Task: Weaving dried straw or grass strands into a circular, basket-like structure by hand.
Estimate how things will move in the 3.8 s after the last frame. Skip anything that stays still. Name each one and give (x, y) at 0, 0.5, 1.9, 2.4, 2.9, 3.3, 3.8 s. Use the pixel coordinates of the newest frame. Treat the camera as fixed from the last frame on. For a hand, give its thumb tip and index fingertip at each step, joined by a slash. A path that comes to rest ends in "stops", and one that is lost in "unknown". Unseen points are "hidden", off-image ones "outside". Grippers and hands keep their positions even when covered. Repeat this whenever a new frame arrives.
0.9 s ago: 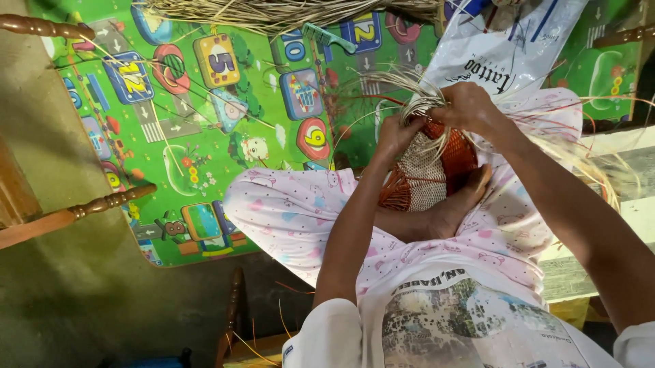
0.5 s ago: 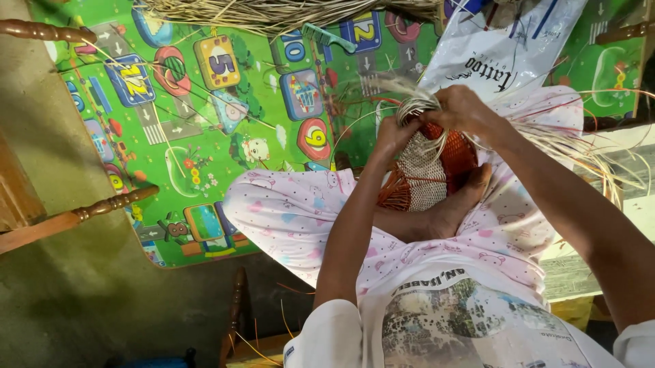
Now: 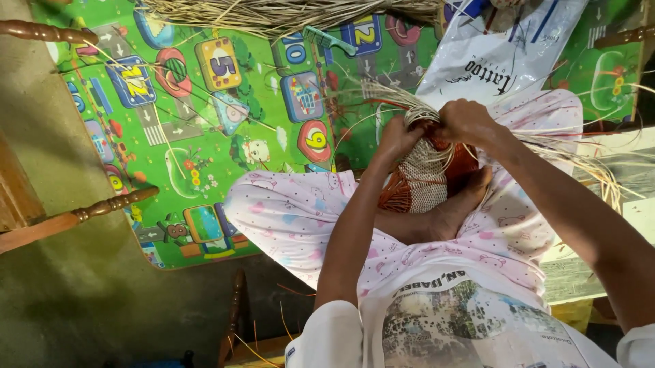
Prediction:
left hand: (427, 130)/(418, 130) (423, 124)/(420, 126) (421, 126)/(414, 127) (418, 117)/(416, 108) (323, 49)/(319, 48) (285, 53)/(290, 47) (256, 18)/(256, 15)
right hand: (438, 131)/(449, 129) (428, 119)/(437, 109) (434, 131)/(441, 130) (434, 112)/(428, 86) (475, 118)/(473, 77) (483, 127)/(478, 101) (478, 123)/(471, 121)

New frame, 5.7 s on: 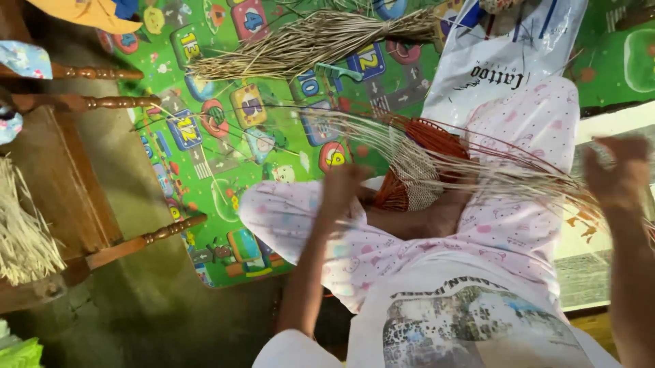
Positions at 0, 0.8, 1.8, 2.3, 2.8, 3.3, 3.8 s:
left hand: (365, 181)/(367, 173) (440, 228)/(411, 217) (389, 167)/(379, 172) (383, 166)/(378, 167) (383, 166)/(382, 165) (384, 163)/(380, 167) (387, 164)/(389, 175)
right hand: (586, 154)/(595, 139) (450, 125)/(450, 125) (448, 146)/(449, 156) (432, 158)/(434, 165) (484, 149)/(481, 156) (423, 157)/(423, 153) (404, 163)/(411, 171)

